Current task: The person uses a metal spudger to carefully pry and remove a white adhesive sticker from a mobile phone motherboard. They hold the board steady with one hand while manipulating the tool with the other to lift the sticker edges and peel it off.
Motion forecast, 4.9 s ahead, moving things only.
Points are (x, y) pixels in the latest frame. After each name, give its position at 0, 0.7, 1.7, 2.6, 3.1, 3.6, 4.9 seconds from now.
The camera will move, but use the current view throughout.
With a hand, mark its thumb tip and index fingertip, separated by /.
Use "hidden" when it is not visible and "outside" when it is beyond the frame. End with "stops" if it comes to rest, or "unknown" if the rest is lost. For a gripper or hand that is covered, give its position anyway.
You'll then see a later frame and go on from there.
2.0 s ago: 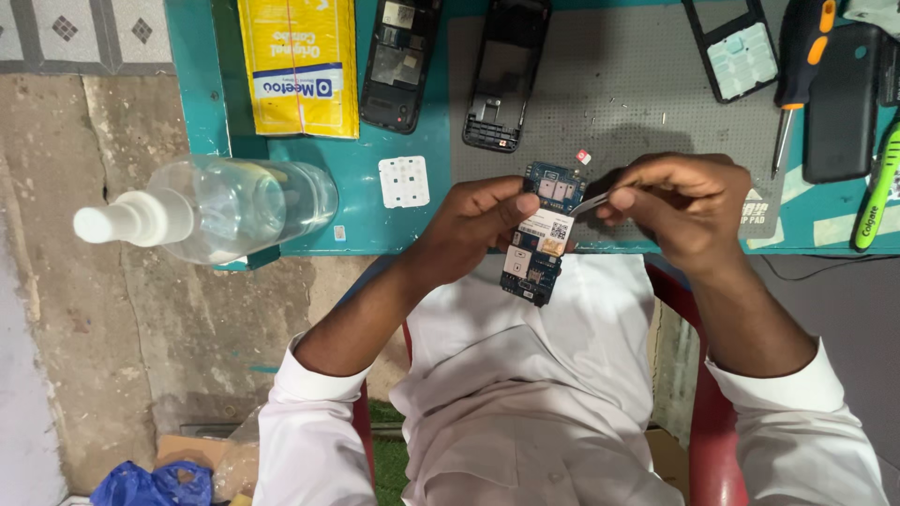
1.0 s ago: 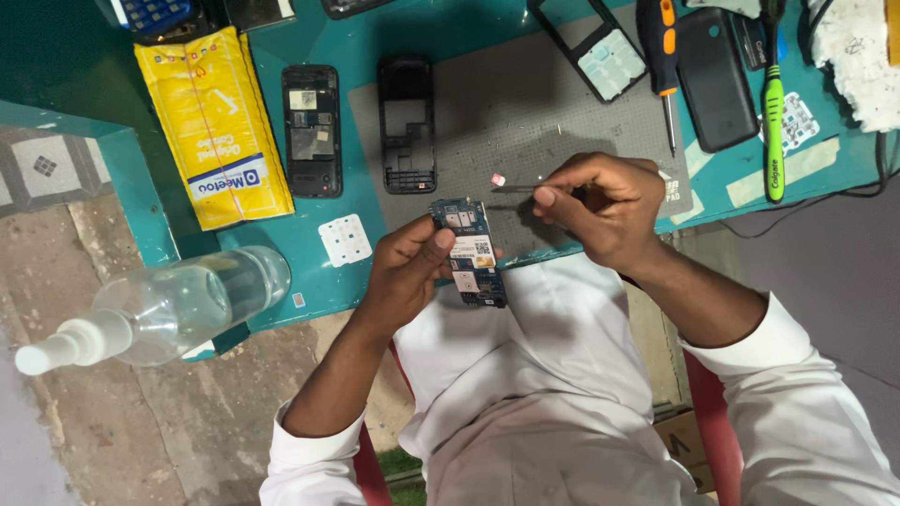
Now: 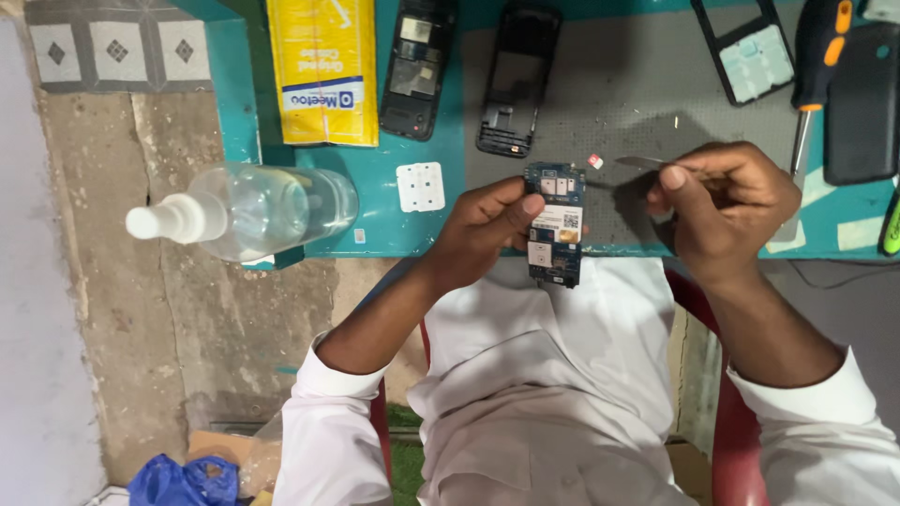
blue phone motherboard: (557, 224) (558, 207) (558, 203) (562, 201) (555, 174) (553, 163) (548, 188)
metal tweezers (prying tool): (652, 164) (642, 173) (631, 208) (626, 209) (605, 222) (586, 215) hidden
left hand: (533, 200)/(567, 199) (528, 191)/(561, 185) (536, 198)/(554, 169) (542, 207)/(552, 164) (533, 191)/(540, 140) (530, 180)/(538, 133) (532, 202)/(541, 157)
right hand: (673, 165)/(677, 179) (658, 175)/(667, 185) (644, 201)/(651, 198) (632, 219)/(646, 213) (612, 217)/(625, 226) (591, 217)/(592, 223) (592, 241)/(598, 249)

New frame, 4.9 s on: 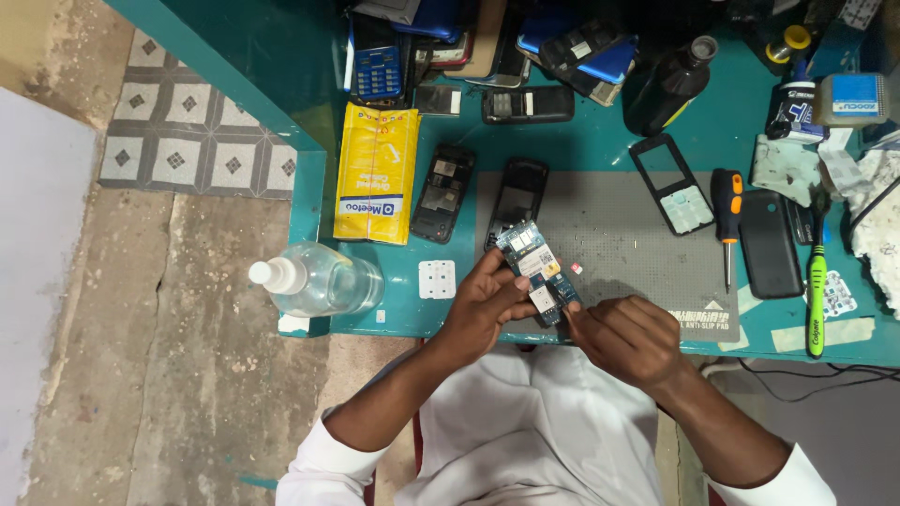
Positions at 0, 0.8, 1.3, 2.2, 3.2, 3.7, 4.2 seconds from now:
blue phone motherboard: (537, 271) (536, 283) (533, 289) (545, 289) stops
left hand: (525, 280)/(531, 249) (525, 290)/(536, 269) (518, 295)/(531, 277) (526, 295)/(543, 276) (529, 295)/(545, 285) stops
right hand: (573, 310)/(578, 315) (565, 331)/(568, 326) (562, 341)/(565, 340) (571, 338)/(580, 342) (575, 332)/(584, 334) stops

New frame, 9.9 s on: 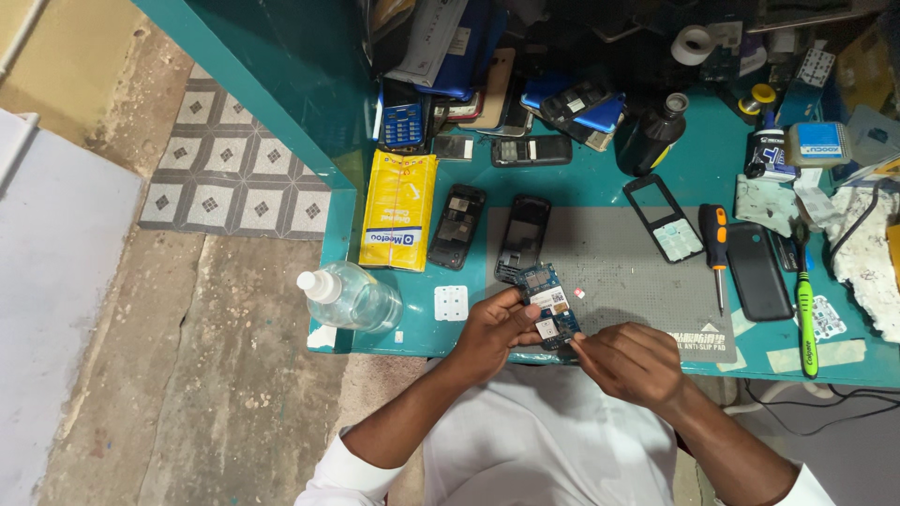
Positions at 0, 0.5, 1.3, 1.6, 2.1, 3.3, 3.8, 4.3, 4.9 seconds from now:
metal tweezers (prying tool): hidden hidden hidden hidden hidden (579, 339) (624, 306) (628, 291) (623, 295)
right hand: (576, 343)/(583, 342) (575, 343)/(584, 344) (570, 345)/(576, 345) (568, 347)/(575, 345) (574, 343)/(583, 349) (580, 344)/(592, 339) (635, 310)/(631, 298) (643, 298)/(644, 287) (641, 301)/(652, 298)

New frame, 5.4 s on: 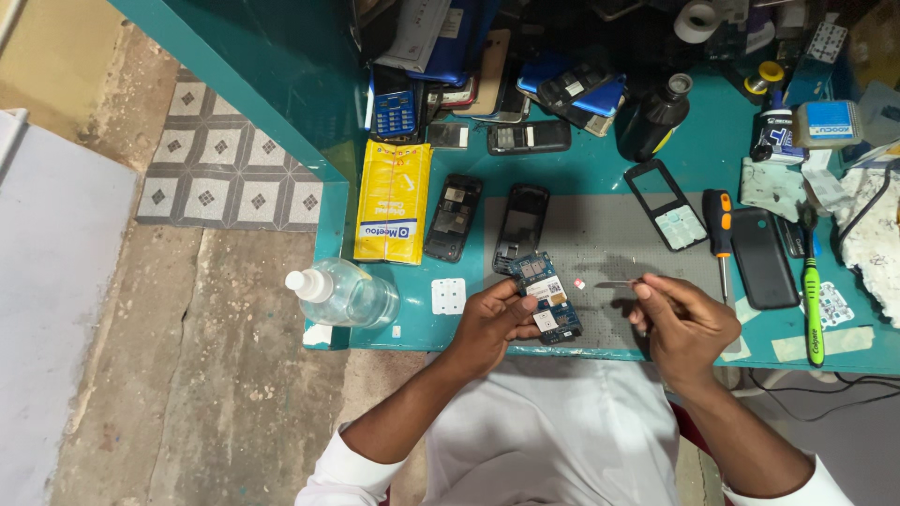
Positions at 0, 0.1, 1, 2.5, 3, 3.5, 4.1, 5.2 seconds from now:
metal tweezers (prying tool): (627, 282) (627, 284) (628, 289) (627, 290) (626, 293) (617, 282) (622, 293) (619, 300)
right hand: (644, 289)/(647, 276) (643, 288)/(646, 275) (645, 277)/(643, 273) (642, 280)/(646, 271) (639, 283)/(643, 275) (629, 278)/(638, 261) (635, 276)/(636, 273) (624, 286)/(628, 279)

